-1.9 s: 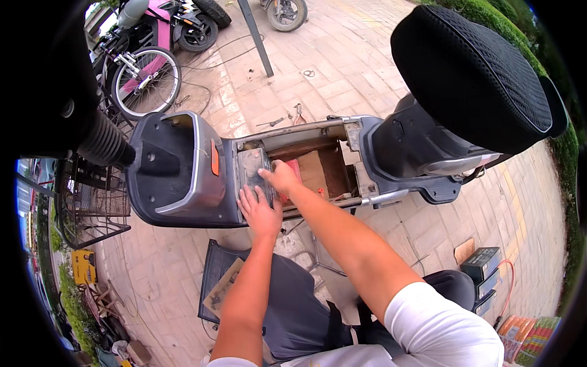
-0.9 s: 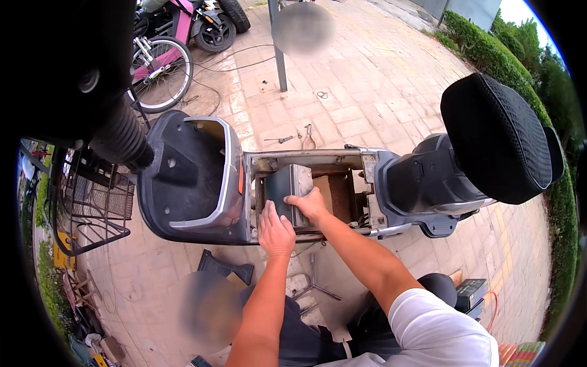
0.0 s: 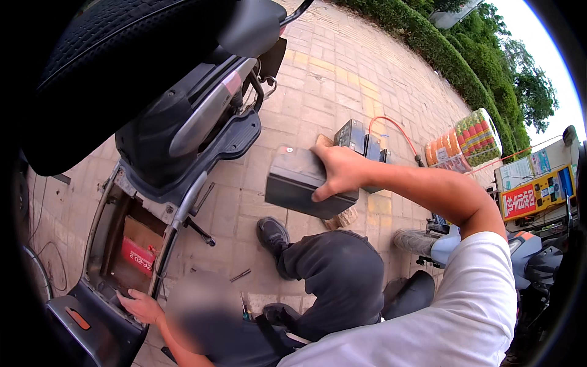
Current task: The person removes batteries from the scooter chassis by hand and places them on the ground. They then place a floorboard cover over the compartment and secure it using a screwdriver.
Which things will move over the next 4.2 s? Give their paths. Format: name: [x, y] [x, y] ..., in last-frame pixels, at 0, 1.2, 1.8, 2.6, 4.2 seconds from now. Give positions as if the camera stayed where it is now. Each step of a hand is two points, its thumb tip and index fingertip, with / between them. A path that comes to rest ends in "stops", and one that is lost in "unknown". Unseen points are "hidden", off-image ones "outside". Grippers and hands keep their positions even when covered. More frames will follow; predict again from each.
dark grey battery: [310, 183] [307, 157] stops
brown cardboard sheet: outside outside outside outside [131, 241]
left hand: [127, 290]/[117, 291] [130, 281]/[122, 282] [228, 365]/outside outside [155, 321]/[148, 320]
right hand: [319, 196]/[319, 157] [267, 210]/[261, 201] [180, 326]/[187, 330] [213, 318]/[217, 319] [135, 212]/[134, 197]

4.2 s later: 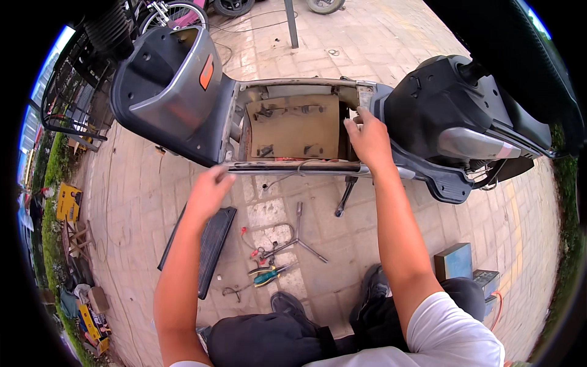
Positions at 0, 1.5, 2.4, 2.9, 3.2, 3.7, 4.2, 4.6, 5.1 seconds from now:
ribbed SPORT floorboard cover: [206, 250] [222, 265] [229, 268] [230, 267] [235, 267] [239, 268] [237, 268] stops
left hand: [233, 179]/[227, 172] [192, 319]/[191, 311] [203, 315]/[202, 306] [203, 315]/[201, 307] [208, 317]/[206, 308] [210, 317]/[209, 309] [207, 317]/[206, 309] stops
right hand: [349, 120]/[357, 114] [253, 196]/[255, 205] [270, 204]/[269, 206] [272, 205]/[268, 202] [274, 209]/[271, 204] [278, 208]/[277, 199] [280, 210]/[282, 207] [281, 211]/[283, 208] [280, 206]/[281, 202]

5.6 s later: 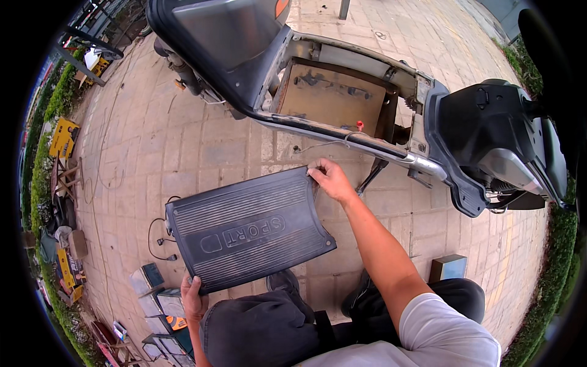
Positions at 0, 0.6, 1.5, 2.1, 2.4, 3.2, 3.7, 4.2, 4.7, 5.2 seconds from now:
ribbed SPORT floorboard cover: [248, 230] [247, 231] [247, 230] [248, 225] [244, 225] [242, 228] [243, 223] [242, 220] [234, 222] [264, 189]
left hand: [197, 277]/[198, 267] [196, 277]/[197, 268] [196, 276]/[197, 268] [198, 272]/[199, 265] [190, 276]/[190, 267] [187, 279]/[187, 268] [187, 276]/[187, 265] [186, 276]/[187, 264] [180, 277]/[180, 265] [178, 254]/[179, 240]
right hand: [310, 170]/[309, 169] [308, 173]/[309, 169] [306, 176]/[304, 171] [309, 170]/[313, 165] [314, 170]/[316, 168] [316, 172]/[317, 169] [319, 165]/[322, 160] [321, 162]/[323, 158] [311, 156]/[317, 152] [356, 114]/[352, 111]

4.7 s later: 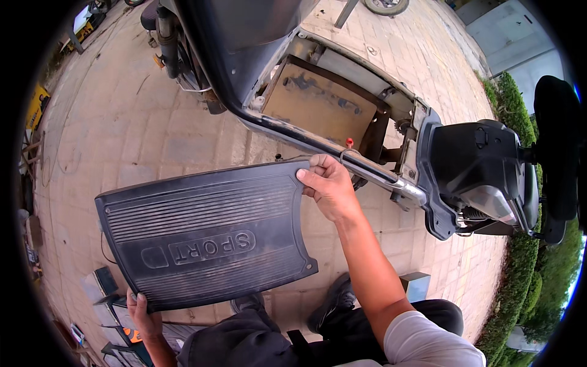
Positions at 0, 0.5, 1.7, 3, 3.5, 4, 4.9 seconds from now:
ribbed SPORT floorboard cover: [206, 239] [247, 205] [368, 109] [355, 101] stops
green-handled screwdriver: hidden hidden [245, 263] [245, 263] [245, 263] [244, 266] [507, 90]
left hand: [140, 295]/[139, 279] [139, 274]/[140, 256] [283, 124]/[263, 102] [299, 157]/[301, 116] [284, 151]/[288, 128] [238, 202]/[237, 185] [406, 127]/[409, 109]
right hand: [302, 170]/[307, 166] [365, 134]/[356, 128] [438, 181]/[430, 176] [420, 175]/[415, 172] [347, 259]/[347, 249] [257, 261]/[258, 258] [474, 92]/[479, 92]

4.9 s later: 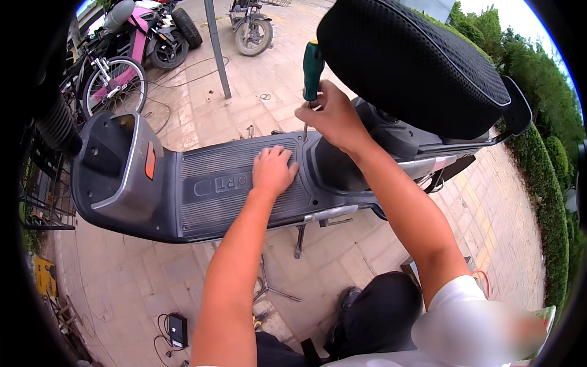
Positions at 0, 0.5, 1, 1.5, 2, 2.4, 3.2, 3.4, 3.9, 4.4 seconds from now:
green-handled screwdriver: [311, 84] [301, 81] [305, 102] [303, 106] [308, 110] stops
left hand: [295, 166]/[290, 150] [301, 152]/[296, 139] [300, 146]/[298, 138] [298, 146]/[299, 138] [299, 147]/[297, 140] [300, 149]/[297, 141] [312, 118]/[297, 112] [308, 116]/[302, 112] [300, 113]/[310, 122] [296, 112]/[309, 124]
right hand: [298, 110]/[309, 100] [295, 93]/[305, 91] [303, 105]/[304, 86] [302, 112]/[302, 94] [309, 105]/[309, 88] [304, 108]/[307, 94] [294, 102]/[307, 95] [296, 103]/[300, 91] [293, 101]/[306, 98] [297, 103]/[306, 93]

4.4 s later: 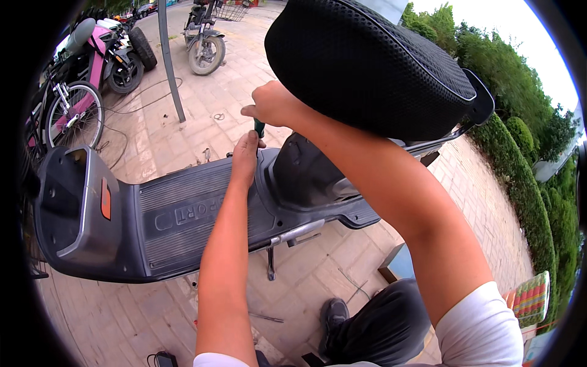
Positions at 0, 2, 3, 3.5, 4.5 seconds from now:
green-handled screwdriver: [260, 128] [236, 104] [133, 159] [130, 164] [126, 164]
left hand: [250, 129]/[265, 141] [181, 196]/[152, 187] [178, 199]/[151, 192] [177, 200]/[155, 193] [176, 201]/[158, 194]
right hand: [250, 120]/[258, 109] [222, 100]/[232, 83] [125, 156]/[127, 137] [118, 161]/[120, 152] [114, 161]/[111, 147]

